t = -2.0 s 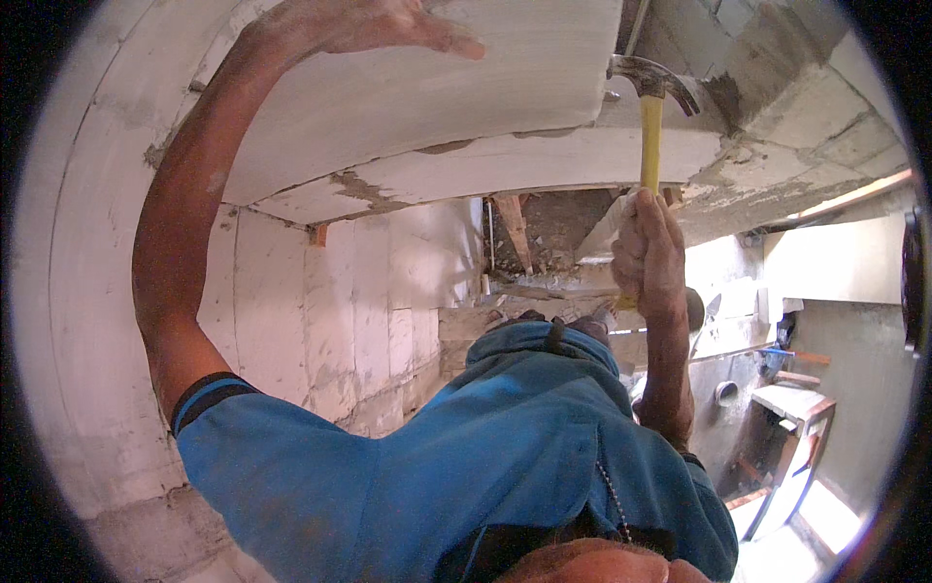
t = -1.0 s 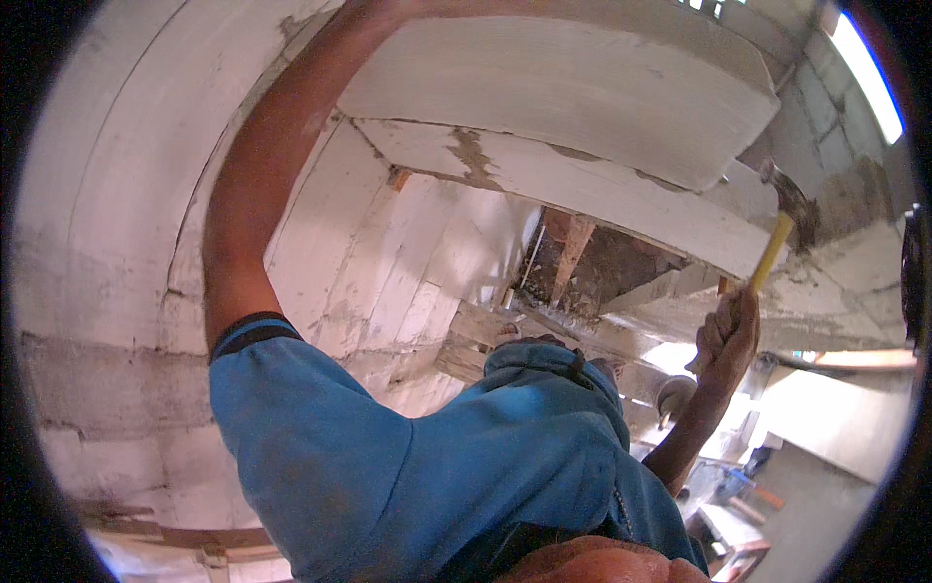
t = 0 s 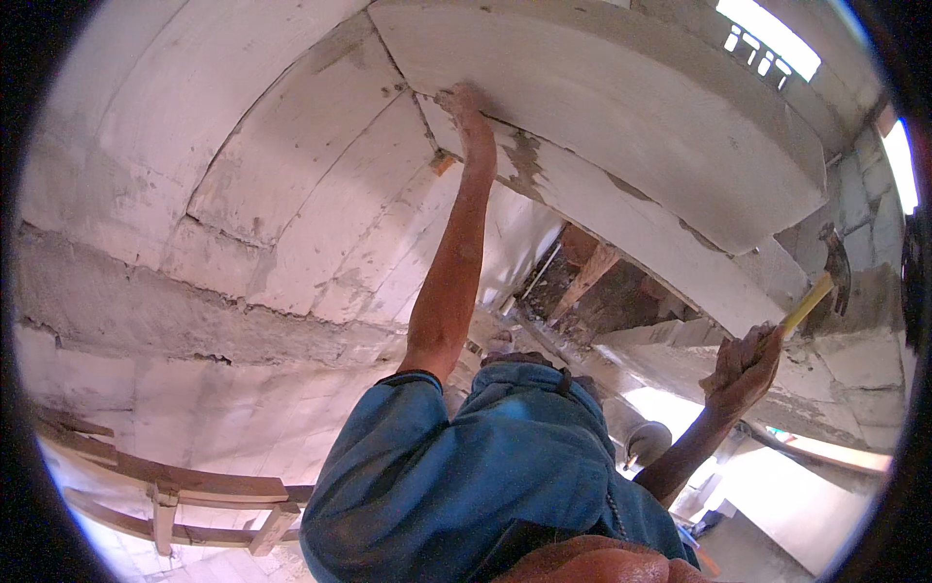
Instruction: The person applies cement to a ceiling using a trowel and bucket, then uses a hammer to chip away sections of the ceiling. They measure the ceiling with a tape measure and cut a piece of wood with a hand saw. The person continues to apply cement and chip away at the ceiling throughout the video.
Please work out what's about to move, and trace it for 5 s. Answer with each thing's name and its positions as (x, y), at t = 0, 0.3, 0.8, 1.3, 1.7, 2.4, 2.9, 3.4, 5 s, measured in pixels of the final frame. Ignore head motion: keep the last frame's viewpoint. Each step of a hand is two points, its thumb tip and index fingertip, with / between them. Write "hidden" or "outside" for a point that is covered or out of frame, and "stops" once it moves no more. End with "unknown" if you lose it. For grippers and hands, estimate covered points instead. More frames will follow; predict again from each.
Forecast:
claw hammer with yellow handle: (799, 312) (783, 292) (770, 300) (785, 320) (788, 321) (747, 306) (774, 309) (784, 307) (669, 451)
right hand: (780, 331)/(763, 332) (765, 323)/(748, 325) (753, 330)/(736, 341) (770, 347)/(747, 348) (770, 347)/(746, 345) (734, 333)/(715, 344) (758, 338)/(739, 342) (767, 334)/(752, 337) (664, 446)/(642, 437)

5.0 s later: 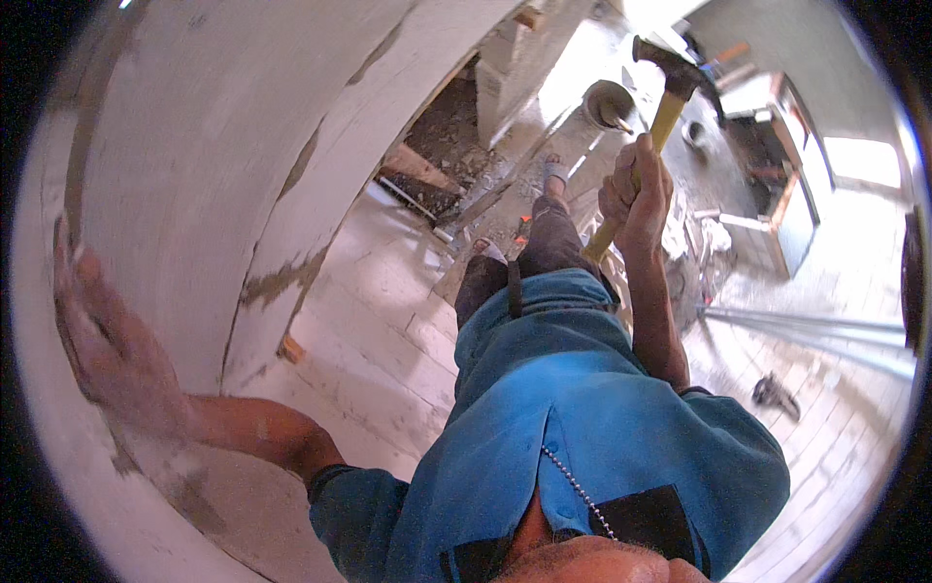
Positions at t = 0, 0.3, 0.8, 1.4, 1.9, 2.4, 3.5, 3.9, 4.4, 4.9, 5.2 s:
claw hammer with yellow handle: (660, 131) (672, 212) (598, 256) (589, 242) (482, 258) (472, 271) (492, 266) (491, 266) (463, 279) (451, 293) (452, 298)
left hand: (87, 259)/(72, 247) (81, 279)/(75, 261) (490, 247)/(482, 232) (469, 308)/(476, 300) (472, 281)/(466, 268) (447, 311)/(440, 292) (451, 300)/(449, 286) (450, 311)/(444, 297) (454, 321)/(449, 312) (447, 344)/(445, 335) (454, 352)/(438, 347)
right hand: (651, 137)/(634, 163) (659, 215)/(646, 226) (597, 271)/(593, 275) (581, 260)/(590, 264) (487, 270)/(484, 264) (481, 286)/(480, 278) (475, 275)/(480, 271) (478, 283)/(484, 277) (464, 303)/(465, 295) (455, 313)/(455, 303) (458, 315)/(456, 304)

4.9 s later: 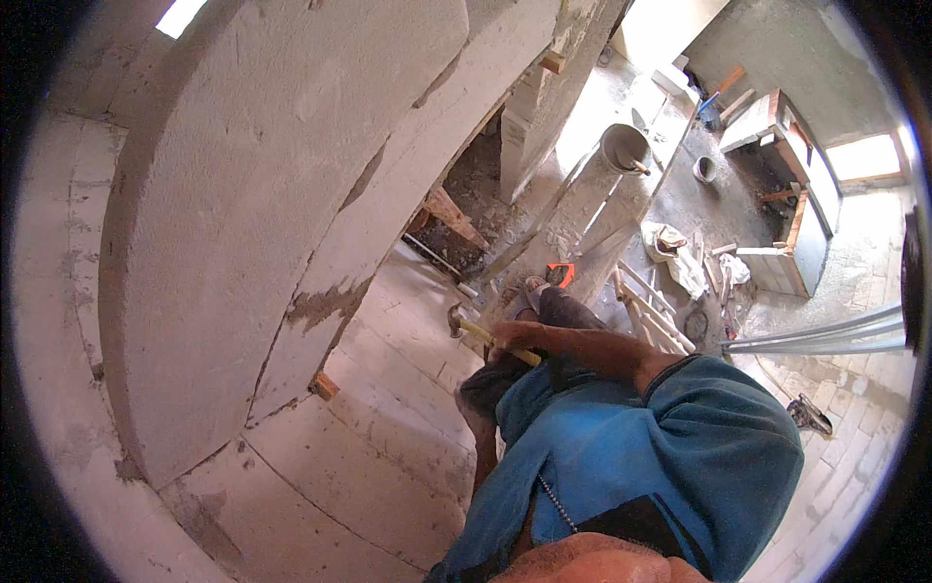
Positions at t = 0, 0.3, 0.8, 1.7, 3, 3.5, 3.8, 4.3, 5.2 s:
claw hammer with yellow handle: (486, 337) (488, 342) (475, 320) (430, 348) (376, 343) (372, 340) (332, 390) (116, 424) (137, 455)
small metal nail: hidden hidden hidden (393, 353) (77, 460) (100, 447) (109, 475) (108, 452) (122, 477)
left hand: (485, 387)/(482, 379) (493, 394)/(477, 389) (475, 450)/(476, 448) (390, 414)/(382, 384) (93, 465)/(99, 453) (108, 441)/(104, 438) (115, 468)/(112, 463) (115, 447)/(112, 438) (128, 475)/(123, 470)
right hand: (492, 356)/(491, 347) (495, 357)/(492, 348) (495, 336)/(488, 318) (448, 372)/(441, 352) (408, 393)/(400, 373) (403, 386)/(402, 368) (380, 421)/(354, 390) (159, 457)/(136, 418) (167, 478)/(154, 450)

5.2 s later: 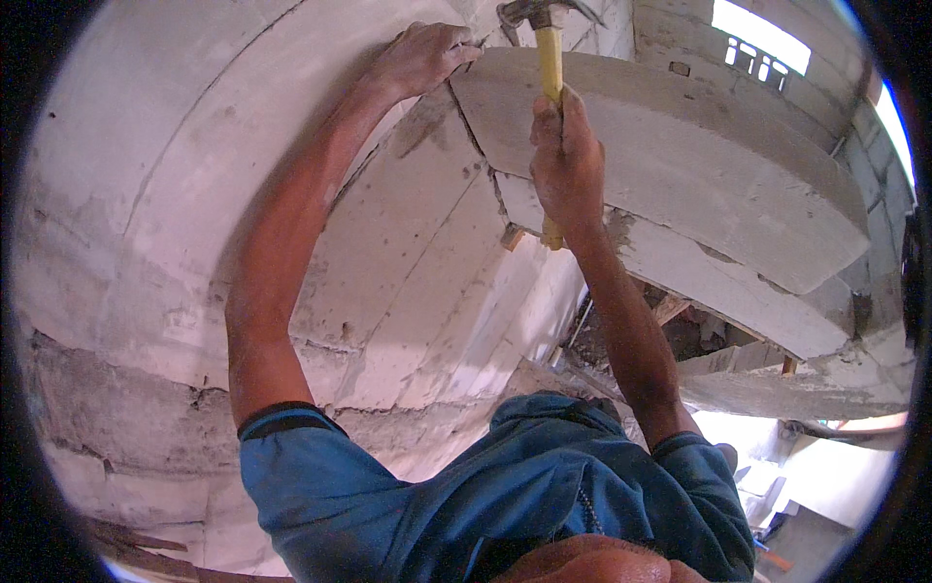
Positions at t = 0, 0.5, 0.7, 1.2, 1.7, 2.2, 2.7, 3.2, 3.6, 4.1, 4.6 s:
claw hammer with yellow handle: (552, 82) (562, 85) (576, 80) (537, 89) (564, 85) (537, 94) (545, 83) (520, 96) (616, 97) (586, 107) (558, 57)
small metal nail: (475, 44) (489, 41) (483, 44) (470, 54) (476, 65) (476, 65) (476, 65) hidden hidden hidden hidden
small metal nail: hidden hidden hidden hidden hidden hidden hidden (445, 248) (478, 14) (483, 16) (502, 25)
left hand: (476, 51)/(463, 43) (487, 52)/(474, 43) (484, 55)/(474, 44) (469, 65)/(459, 54) (332, 87)/(348, 78) (444, 269)/(461, 252) (478, 285)/(495, 276) (415, 240)/(423, 233) (485, 20)/(463, 16) (487, 24)/(472, 27) (504, 33)/(487, 33)
right hand: (543, 108)/(549, 97) (549, 113)/(558, 106) (563, 107)/(569, 98) (531, 123)/(543, 107) (551, 108)/(556, 101) (524, 115)/(536, 111) (514, 120)/(524, 108) (507, 120)/(517, 117) (601, 115)/(586, 123) (576, 132)/(571, 134) (540, 80)/(554, 76)

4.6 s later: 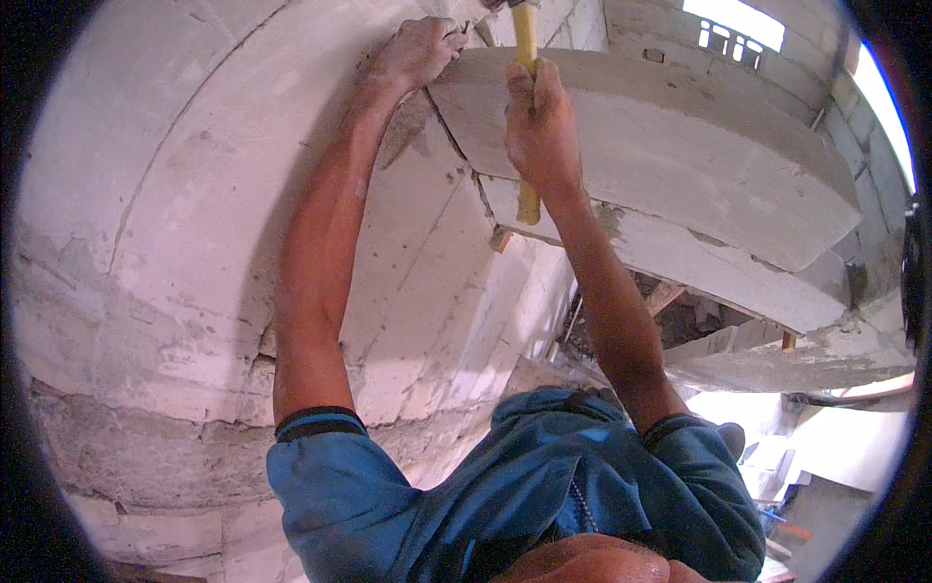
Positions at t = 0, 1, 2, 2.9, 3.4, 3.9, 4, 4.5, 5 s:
claw hammer with yellow handle: (526, 55) (563, 45) (544, 39) (521, 58) (535, 60) (544, 61) (531, 59) (520, 62) (501, 77)
left hand: (467, 36)/(450, 38) (455, 49)/(445, 41) (457, 47)/(448, 39) (299, 248)/(267, 224) (315, 258)/(273, 244) (338, 269)/(297, 260) (336, 272)/(293, 265) (339, 282)/(291, 278) (331, 284)/(283, 276)
right hand: (509, 81)/(522, 75) (548, 64)/(556, 74) (519, 62)/(531, 75) (494, 99)/(502, 84) (505, 98)/(509, 89) (504, 110)/(517, 86) (513, 114)/(515, 87) (489, 105)/(499, 92) (479, 118)/(486, 108)

